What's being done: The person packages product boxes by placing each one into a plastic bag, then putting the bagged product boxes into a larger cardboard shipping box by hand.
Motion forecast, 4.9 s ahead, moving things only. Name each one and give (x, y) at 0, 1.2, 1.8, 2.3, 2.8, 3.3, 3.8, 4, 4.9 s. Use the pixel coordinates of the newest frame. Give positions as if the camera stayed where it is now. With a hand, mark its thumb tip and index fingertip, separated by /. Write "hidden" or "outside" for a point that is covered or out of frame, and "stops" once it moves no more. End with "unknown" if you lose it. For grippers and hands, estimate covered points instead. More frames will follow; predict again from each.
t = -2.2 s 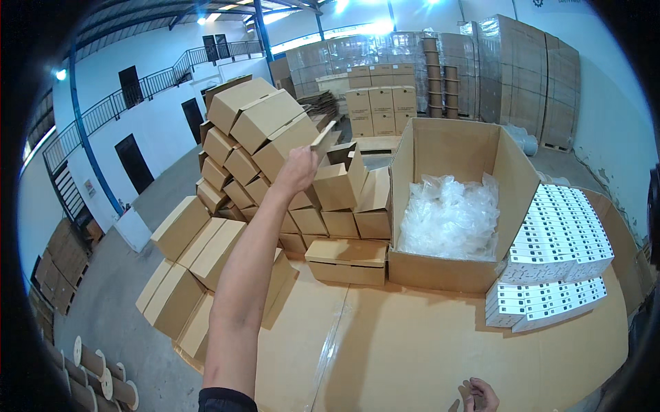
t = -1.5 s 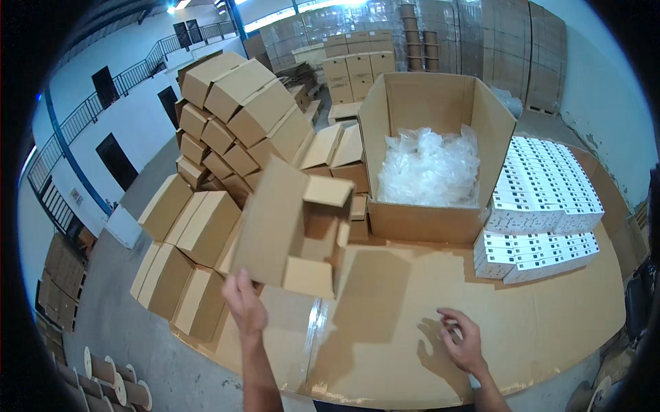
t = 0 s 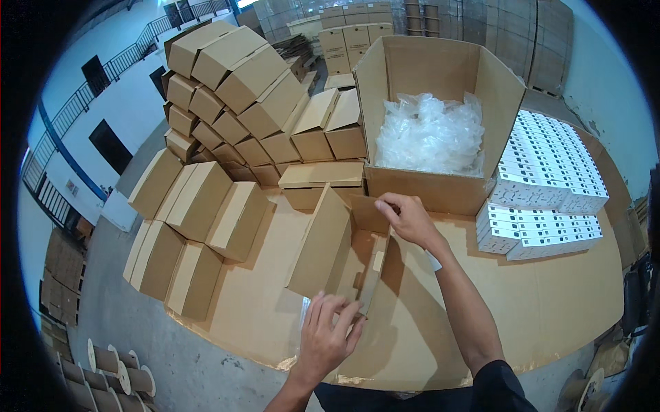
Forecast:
brown cardboard shipping box: (343, 250) (337, 253) (328, 236) (328, 236) (319, 230) stops
small white product box: hidden hidden hidden hidden hidden (528, 245) (526, 251) (524, 258) (458, 243)
left hand: (359, 321)/(359, 304) (371, 307)/(315, 293) (357, 287)/(307, 273) (359, 297)/(310, 283) (410, 276)/(404, 257) (408, 255)/(406, 239) (406, 256)/(404, 240) (408, 257)/(406, 240) (421, 244)/(420, 239)
right hand: (376, 206)/(382, 208) (377, 266)/(377, 254) (414, 272)/(415, 258) (411, 275)/(412, 260) (444, 258)/(446, 242) (529, 260)/(535, 236) (528, 270)/(531, 253) (531, 272)/(534, 257) (467, 253)/(471, 238)

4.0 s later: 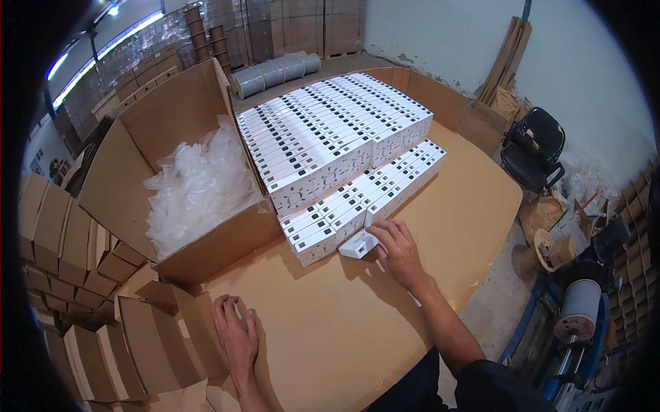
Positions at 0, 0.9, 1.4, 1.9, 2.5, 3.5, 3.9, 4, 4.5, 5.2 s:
small white product box: (360, 243) (266, 288) (235, 296) (242, 291) (245, 297) (238, 301) stops
clear plastic bag: hidden hidden hidden hidden hidden hidden (201, 175) (196, 169) (173, 171) (270, 321)
left hand: (251, 315)/(238, 302) (249, 301)/(247, 294) (228, 300)/(231, 291) (243, 303)/(228, 291) (247, 307)/(229, 293) (208, 174)/(197, 164) (200, 170)/(193, 168) (193, 165)/(186, 164) (160, 181)/(161, 186) (253, 317)/(251, 315)
right hand: (381, 246)/(373, 233) (293, 283)/(284, 268) (263, 294)/(254, 284) (271, 289)/(272, 273) (275, 293)/(271, 275) (289, 286)/(281, 274) (289, 284)/(282, 273) (289, 284)/(282, 273) (286, 279)/(280, 268) (279, 302)/(276, 293)

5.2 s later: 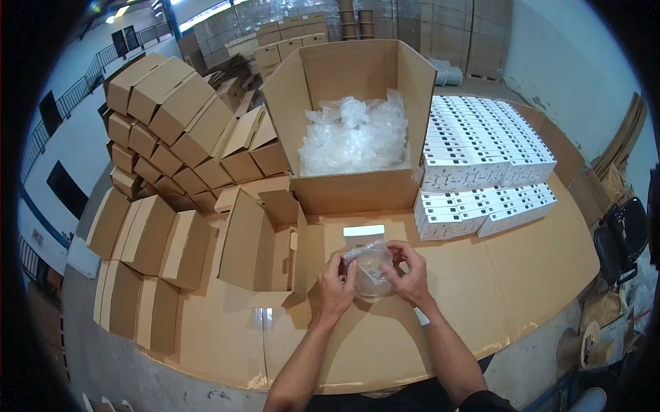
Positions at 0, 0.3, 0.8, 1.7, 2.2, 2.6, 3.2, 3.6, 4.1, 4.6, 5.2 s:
clear plastic bag: (370, 270) (363, 276) (365, 281) (361, 273) (380, 253) (363, 271) (368, 277) (370, 282) (369, 279) (370, 282) (370, 274)
left hand: (357, 261)/(354, 259) (352, 259)/(352, 262) (338, 256)/(343, 267) (331, 255)/(341, 264) (342, 262)/(337, 252) (343, 260)/(347, 261) (367, 270)/(357, 264) (372, 274)/(361, 268) (368, 270)/(358, 266) (370, 276)/(361, 268) (375, 276)/(362, 267)
right hand: (390, 256)/(390, 248) (381, 256)/(382, 264) (387, 251)/(384, 257) (396, 262)/(384, 247) (405, 256)/(400, 251) (383, 265)/(382, 267) (389, 259)/(392, 248) (385, 266)/(386, 255) (383, 271)/(384, 266) (373, 272)/(372, 263) (397, 231)/(393, 228)

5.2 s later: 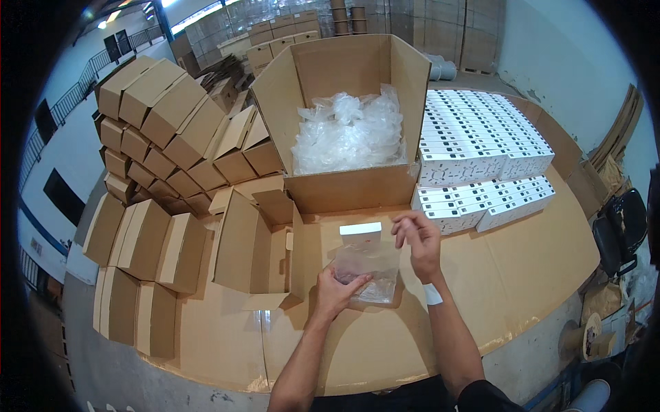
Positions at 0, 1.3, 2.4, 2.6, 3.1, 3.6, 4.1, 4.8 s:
small white product box: (361, 235) (385, 213) (373, 240) (370, 244) (364, 250) (356, 248) (358, 271) (360, 252)
clear plastic bag: (368, 273) (364, 273) (365, 278) (365, 279) (360, 281) (357, 281) (358, 271) (358, 250)
left hand: (373, 275)/(360, 266) (367, 274)/(354, 265) (368, 274)/(357, 264) (368, 276)/(358, 263) (354, 261)/(353, 260) (333, 255)/(344, 256) (330, 252)/(345, 248) (346, 248)/(346, 238)
right hand: (394, 228)/(390, 225) (408, 228)/(418, 219) (398, 236)/(405, 229) (395, 238)/(401, 231) (382, 245)/(386, 231) (374, 264)/(375, 229) (377, 262)/(375, 255) (378, 246)/(379, 227)

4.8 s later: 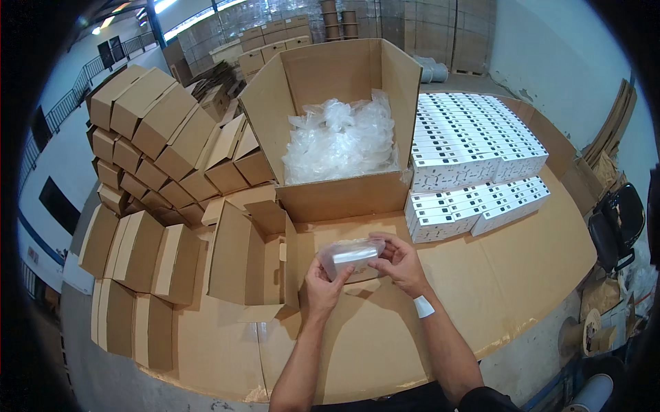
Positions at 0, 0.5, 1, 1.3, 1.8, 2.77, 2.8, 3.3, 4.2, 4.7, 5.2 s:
small white product box: (355, 261) (357, 268) (357, 267) (356, 267) (357, 267) (360, 269) (362, 267) (288, 213) (259, 216) (262, 224) (268, 227)
clear plastic bag: (353, 259) (354, 266) (352, 265) (353, 264) (354, 266) (358, 269) (359, 267) (284, 213) (256, 215) (259, 222) (265, 224)
left hand: (341, 257)/(340, 246) (344, 260)/(343, 257) (343, 257)/(338, 257) (343, 257)/(338, 257) (342, 270)/(323, 262) (352, 277)/(334, 256) (354, 279)/(330, 256) (351, 332)/(333, 310) stops
right hand: (372, 254)/(373, 235) (375, 258)/(375, 259) (377, 270)/(371, 257) (373, 270)/(365, 257) (372, 270)/(369, 257) (380, 267)/(375, 251) (381, 266)/(376, 251) (324, 215)/(319, 202) (293, 207)/(282, 200) (290, 216)/(283, 212) (288, 220)/(286, 213)

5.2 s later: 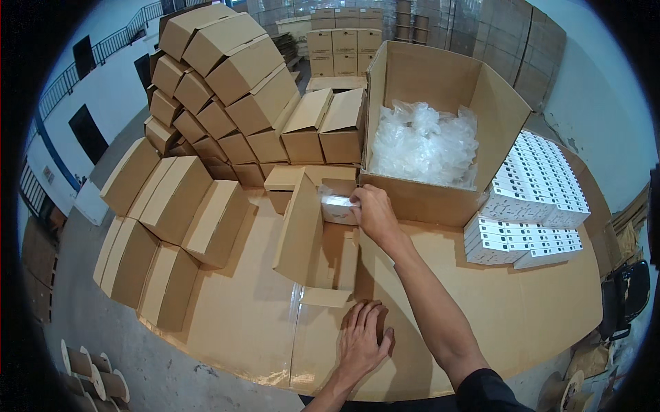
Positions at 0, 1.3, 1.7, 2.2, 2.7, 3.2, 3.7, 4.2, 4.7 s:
small white product box: hidden (537, 257) (537, 257) (534, 259) (532, 270) (500, 272) (442, 251) (425, 243) (424, 243)
left hand: (392, 330)/(383, 308) (410, 263)/(407, 247) (405, 260)/(405, 241) (402, 260)/(402, 242) (405, 263)/(405, 244) (407, 261)/(406, 247) (407, 250)/(406, 241) (404, 246)/(405, 237) (403, 256)/(399, 235)
right hand: (357, 206)/(357, 199) (475, 254)/(479, 238) (533, 264)/(539, 249) (533, 273)/(538, 259) (536, 284)/(541, 271) (503, 282)/(509, 271) (450, 258)/(454, 246) (436, 258)/(438, 248) (433, 258)/(443, 249)

